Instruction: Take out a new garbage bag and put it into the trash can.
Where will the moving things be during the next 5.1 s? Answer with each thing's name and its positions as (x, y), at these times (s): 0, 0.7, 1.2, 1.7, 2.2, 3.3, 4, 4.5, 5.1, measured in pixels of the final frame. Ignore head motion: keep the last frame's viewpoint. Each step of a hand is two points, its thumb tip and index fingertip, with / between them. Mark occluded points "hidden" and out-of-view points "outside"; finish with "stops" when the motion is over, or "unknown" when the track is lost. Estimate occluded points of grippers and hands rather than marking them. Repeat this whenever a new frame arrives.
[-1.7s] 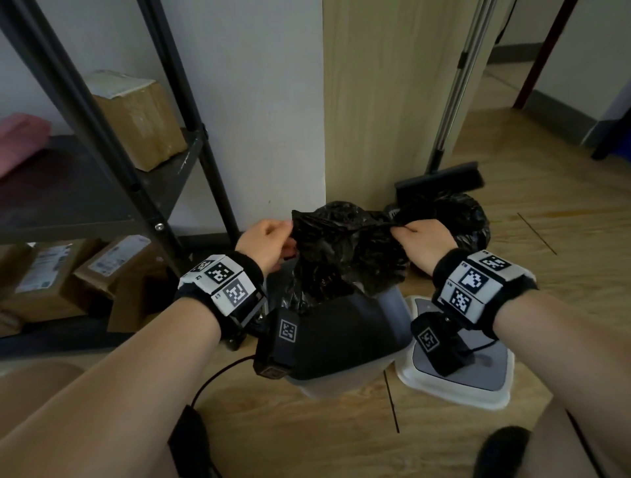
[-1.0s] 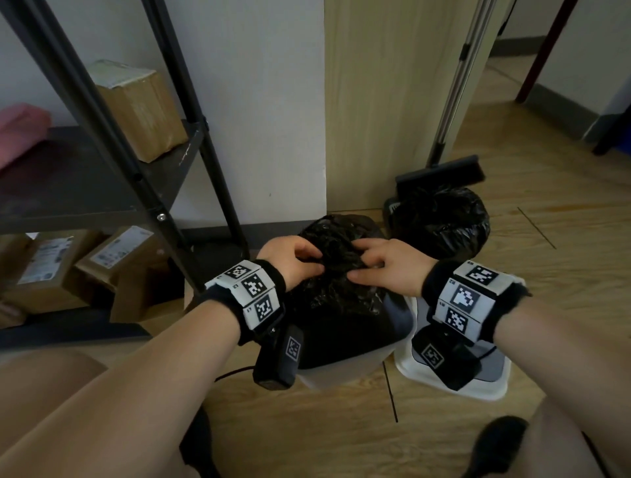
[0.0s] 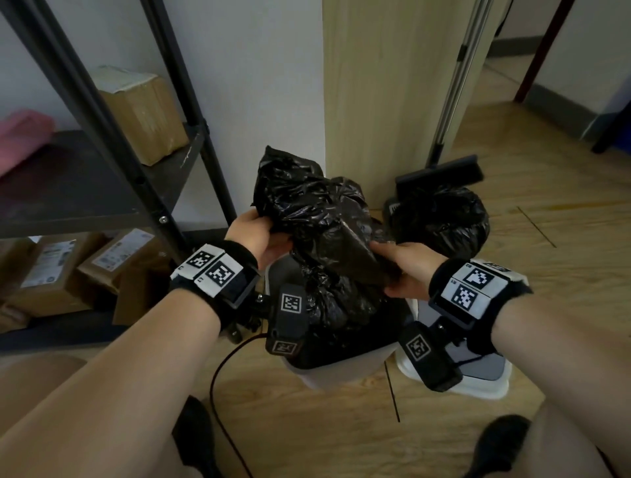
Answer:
black garbage bag: (327, 237) (332, 263) (336, 287) (351, 285) (361, 281) (335, 285) (344, 299) (341, 304) (334, 303)
left hand: (277, 219)/(289, 211) (335, 216)/(325, 218) (292, 261)/(312, 239) (334, 256)/(336, 244) (335, 278)/(317, 281) (258, 291)/(247, 269) (290, 332)/(282, 329) (266, 315)/(260, 303) (273, 303)/(262, 267)
right hand: (366, 246)/(369, 256) (335, 285)/(331, 272) (358, 270)/(365, 233) (394, 217)/(393, 235) (407, 219)/(402, 230) (415, 219)/(399, 230) (398, 272)/(410, 261) (414, 281)/(432, 265) (405, 266)/(396, 266)

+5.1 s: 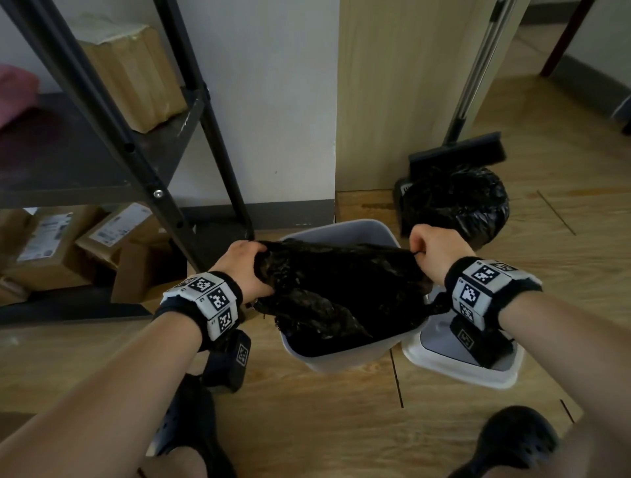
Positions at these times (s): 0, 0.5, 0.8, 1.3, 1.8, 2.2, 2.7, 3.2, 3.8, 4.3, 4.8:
black garbage bag: (342, 289) (336, 261) (336, 267) (341, 270) (346, 270) (356, 273) (355, 274) (348, 285) (345, 278) (341, 278) (342, 285)
left hand: (278, 287)/(266, 248) (283, 249)/(268, 234) (279, 247)/(270, 260) (278, 274)/(263, 261) (292, 300)/(301, 270) (318, 319)/(338, 280) (315, 293)/(318, 265) (312, 355)/(297, 320) (299, 338)/(291, 312) (287, 356)/(280, 346) (279, 357)/(276, 333)
right hand: (420, 252)/(411, 251) (407, 212)/(391, 208) (400, 229)/(385, 223) (410, 239)/(407, 241) (406, 260)/(402, 237) (439, 245)/(423, 259) (421, 287)/(430, 283) (421, 306)/(429, 305) (406, 316)/(410, 315) (398, 326)/(421, 337) (412, 322)/(403, 324)

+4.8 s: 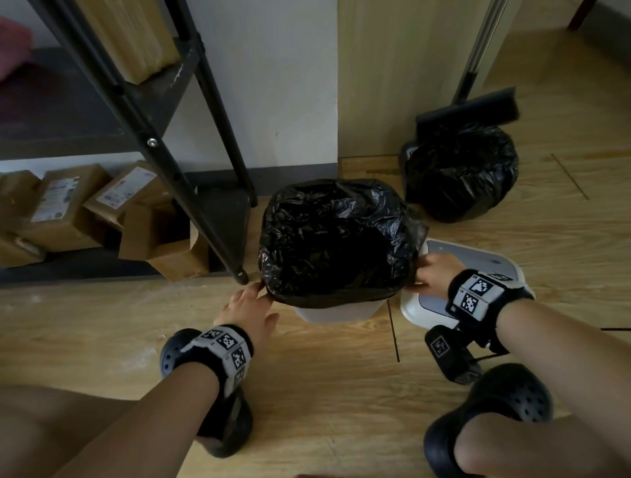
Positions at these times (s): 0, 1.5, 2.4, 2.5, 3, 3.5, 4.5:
black garbage bag: (340, 242) (338, 245) (346, 278) (342, 270) (338, 266) (328, 256) (338, 238)
left hand: (278, 309)/(276, 289) (273, 229)/(265, 220) (273, 209)/(289, 200) (272, 209)/(289, 199) (284, 211)/(288, 199) (281, 212)/(287, 202) (327, 303)/(311, 254)
right hand: (409, 279)/(399, 280) (375, 195)/(383, 209) (325, 249)/(334, 240) (318, 231)/(323, 233) (310, 231)/(313, 237) (326, 274)/(330, 277) (367, 302)/(382, 252)

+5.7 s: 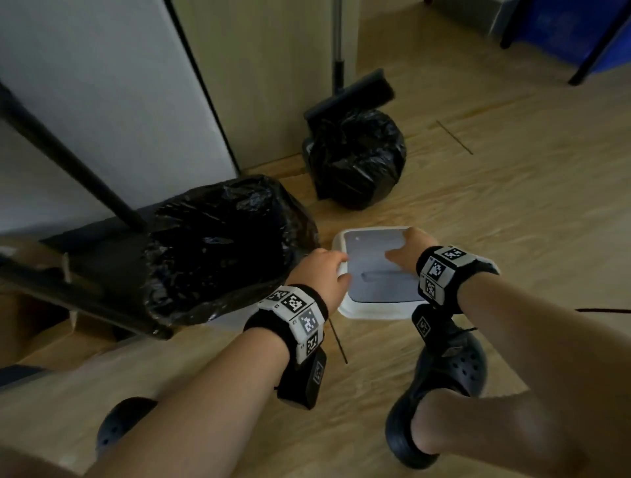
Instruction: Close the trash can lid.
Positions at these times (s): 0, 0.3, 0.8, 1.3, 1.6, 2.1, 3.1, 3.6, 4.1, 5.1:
gray and white trash can lid: (383, 271) (388, 265) (385, 264) (424, 216) (349, 190) (213, 226) (214, 234) (213, 230) (212, 235) (215, 239)
left hand: (351, 271)/(347, 253) (380, 273)/(358, 258) (374, 260)/(345, 233) (405, 219)/(376, 184) (309, 200)/(283, 161) (142, 243)/(136, 215) (154, 249)/(137, 253) (146, 263)/(155, 272) (149, 273)/(158, 286) (153, 280)/(155, 286)
right hand: (388, 251)/(405, 236) (420, 266)/(436, 257) (410, 253)/(433, 253) (457, 195)/(495, 200) (397, 153)/(433, 148) (241, 190)/(266, 167) (253, 190)/(273, 188) (265, 195)/(275, 208) (262, 200)/(267, 213) (264, 210)/(273, 218)

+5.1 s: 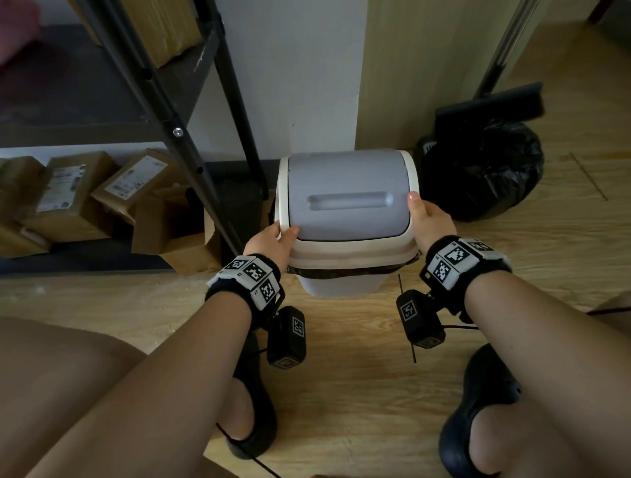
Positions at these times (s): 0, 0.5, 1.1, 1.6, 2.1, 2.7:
black garbage bag: (347, 272) (347, 272) (347, 272) (343, 270) (321, 224) (316, 197)
gray plastic trash can: (344, 280) (344, 280) (344, 280) (341, 277) (324, 238) (317, 215)
gray and white trash can lid: (349, 205) (345, 202) (346, 202) (346, 202) (324, 173) (317, 154)
left hand: (295, 223)/(286, 229) (307, 184)/(283, 152) (323, 205)/(275, 157) (316, 258)/(266, 188) (300, 231)/(248, 163) (291, 212)/(244, 150)
right hand: (412, 191)/(406, 202) (383, 165)/(396, 144) (377, 177)/(403, 148) (367, 251)/(427, 177) (345, 216)/(397, 151) (338, 194)/(385, 137)

